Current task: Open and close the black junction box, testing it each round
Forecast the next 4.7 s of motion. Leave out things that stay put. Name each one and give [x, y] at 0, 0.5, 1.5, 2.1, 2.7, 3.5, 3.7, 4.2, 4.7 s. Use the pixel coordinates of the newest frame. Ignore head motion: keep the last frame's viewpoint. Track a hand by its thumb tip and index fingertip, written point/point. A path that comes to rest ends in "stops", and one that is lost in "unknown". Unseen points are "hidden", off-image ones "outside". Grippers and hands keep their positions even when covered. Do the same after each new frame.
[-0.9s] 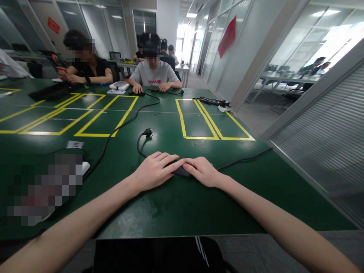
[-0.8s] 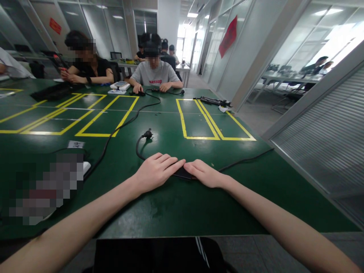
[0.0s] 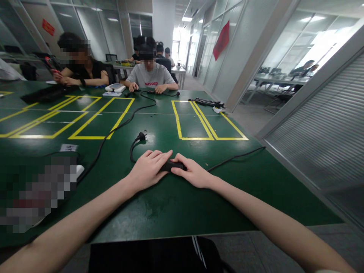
black junction box cover: [172, 165] [227, 128] [226, 136] [230, 135] [170, 168] [171, 160] [169, 161] [169, 156] [169, 156]
black junction box base: [172, 168] [226, 131] [225, 142] [226, 141] [170, 176] [173, 184] [174, 185] [171, 179] [171, 179]
circuit board with black power cord: [172, 166] [227, 130] [226, 139] [235, 136] [175, 172] [175, 169] [174, 169] [173, 167] [172, 165]
left hand: [166, 167]/[173, 153] [164, 164]/[171, 151] [164, 171]/[172, 159] [164, 172]/[172, 163] [170, 180]/[172, 168] [170, 187]/[174, 155] [169, 183]/[174, 157] [166, 169]/[166, 169] [162, 165]/[160, 168]
right hand: [171, 169]/[175, 167] [229, 125]/[228, 130] [231, 135]/[232, 135] [228, 132]/[232, 133] [176, 178]/[172, 169] [177, 171]/[174, 166] [176, 172]/[173, 166] [176, 172]/[171, 165] [179, 171]/[170, 160]

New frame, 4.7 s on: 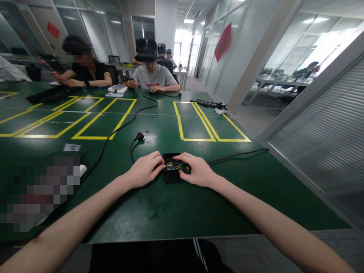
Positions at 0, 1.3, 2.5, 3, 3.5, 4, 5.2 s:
black junction box base: [173, 178] [173, 178] [174, 181] [172, 172] stops
circuit board with black power cord: [173, 165] [171, 167] [174, 176] [172, 168] stops
left hand: [164, 166]/[162, 169] [162, 165]/[161, 168] [163, 176]/[165, 179] [162, 169]/[162, 171] [163, 167]/[163, 171] [162, 160]/[162, 157] [163, 162]/[164, 160]
right hand: [180, 172]/[172, 161] [173, 173]/[169, 163] [185, 175]/[183, 176] [182, 168]/[180, 169] [183, 168]/[180, 170] [181, 158]/[179, 156] [179, 161]/[178, 159]

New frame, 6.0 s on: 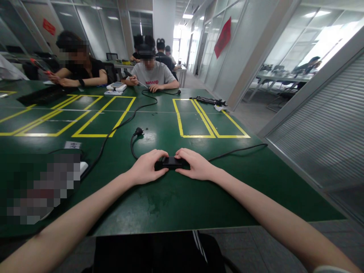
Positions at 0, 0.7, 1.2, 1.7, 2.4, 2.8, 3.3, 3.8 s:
black junction box cover: [172, 162] [174, 170] [175, 172] [175, 171] [173, 164] [174, 165] [173, 168] [193, 140]
black junction box base: [172, 167] [174, 173] [175, 175] [175, 175] [173, 169] [174, 169] [175, 172] [193, 144]
circuit board with black power cord: [172, 165] [174, 171] [175, 173] [175, 172] [173, 166] [174, 167] [174, 170] [193, 141]
left hand: [165, 170]/[167, 161] [174, 176]/[171, 171] [176, 178]/[168, 173] [176, 178]/[170, 172] [173, 170]/[172, 162] [175, 173]/[173, 166] [175, 171]/[171, 169] [169, 163]/[173, 151]
right hand: [177, 171]/[177, 164] [172, 179]/[177, 171] [174, 182]/[177, 171] [176, 179]/[175, 170] [176, 172]/[174, 165] [175, 171]/[176, 167] [175, 179]/[170, 163] [191, 145]/[190, 135]

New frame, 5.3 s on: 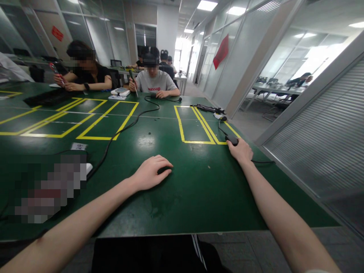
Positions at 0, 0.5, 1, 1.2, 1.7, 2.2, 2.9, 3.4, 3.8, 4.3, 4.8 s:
black junction box cover: [232, 140] [232, 141] [232, 140] [233, 141] [234, 139] [235, 142] [232, 142] [232, 142] [231, 142] [174, 176] [173, 168]
black junction box base: [231, 143] [231, 143] [230, 143] [231, 143] [229, 146] [231, 148] [228, 144] [227, 144] [226, 143] [171, 186] [170, 177]
circuit board with black power cord: [232, 141] [232, 141] [232, 142] [232, 142] [231, 144] [232, 146] [232, 141] [234, 141] [236, 143] [172, 181] [180, 166]
left hand: [170, 171]/[173, 170] [170, 171]/[172, 169] [169, 170]/[172, 169] [169, 170]/[172, 169] [169, 171]/[171, 170] [169, 171]/[171, 170] [169, 171]/[171, 171] [170, 172]/[172, 172] [170, 172]/[172, 172] [177, 193]/[173, 177] [171, 183]/[178, 163]
right hand: [226, 141]/[233, 140] [229, 140]/[233, 140] [230, 139]/[232, 139] [228, 141]/[234, 138] [238, 140]/[234, 143] [229, 142]/[238, 136] [226, 144]/[229, 144] [226, 142]/[230, 141] [229, 144]/[232, 142] [174, 187]/[170, 178] [183, 170]/[181, 161]

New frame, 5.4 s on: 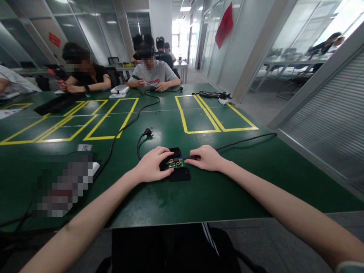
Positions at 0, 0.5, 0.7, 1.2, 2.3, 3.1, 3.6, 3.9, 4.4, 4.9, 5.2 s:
black junction box base: [180, 174] [180, 174] [180, 174] [180, 174] [175, 166] [176, 163] [175, 158] stops
circuit board with black power cord: [175, 162] [174, 159] [173, 159] [173, 160] [174, 160] [174, 160] [174, 160] [175, 155] [175, 162] stops
left hand: [172, 169]/[176, 156] [165, 161]/[168, 155] [159, 163]/[159, 162] [159, 163]/[158, 162] [163, 174]/[155, 167] [163, 172]/[165, 151] [162, 165]/[164, 159] [161, 159]/[161, 160] [160, 165]/[159, 167] [160, 162]/[160, 164] [160, 162]/[160, 164]
right hand: [183, 162]/[193, 163] [181, 159]/[192, 161] [181, 159]/[192, 161] [181, 161]/[193, 163] [186, 174]/[180, 152] [184, 173]/[181, 150] [185, 166]/[181, 149] [189, 156]/[190, 159] [189, 163]/[191, 166] [190, 159]/[190, 161] [191, 161]/[190, 160]

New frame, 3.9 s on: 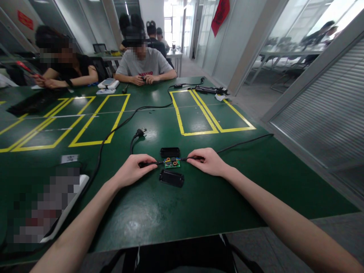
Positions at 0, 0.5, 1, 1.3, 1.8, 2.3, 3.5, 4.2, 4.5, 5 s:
black junction box cover: [170, 152] [170, 152] [170, 152] [170, 152] [170, 152] [170, 152] [171, 154] [171, 155] [172, 156] [173, 161]
black junction box base: [171, 178] [171, 178] [171, 178] [175, 169] stops
circuit board with black power cord: [172, 162] [172, 170] [173, 166] stops
left hand: [157, 166]/[157, 166] [156, 172]/[156, 174] [157, 169]/[157, 170] [156, 169]/[157, 171] [160, 169]/[161, 173] [160, 169]/[160, 175] [162, 156]/[162, 154] [163, 159]/[161, 157] [163, 159]/[161, 158] [163, 164]/[160, 163]
right hand: [187, 161]/[187, 163] [187, 169]/[189, 171] [188, 164]/[188, 165] [188, 166]/[187, 165] [188, 166]/[182, 167] [186, 167]/[182, 168] [182, 155]/[179, 154] [181, 156]/[180, 155] [181, 155]/[181, 156] [184, 157]/[184, 161]

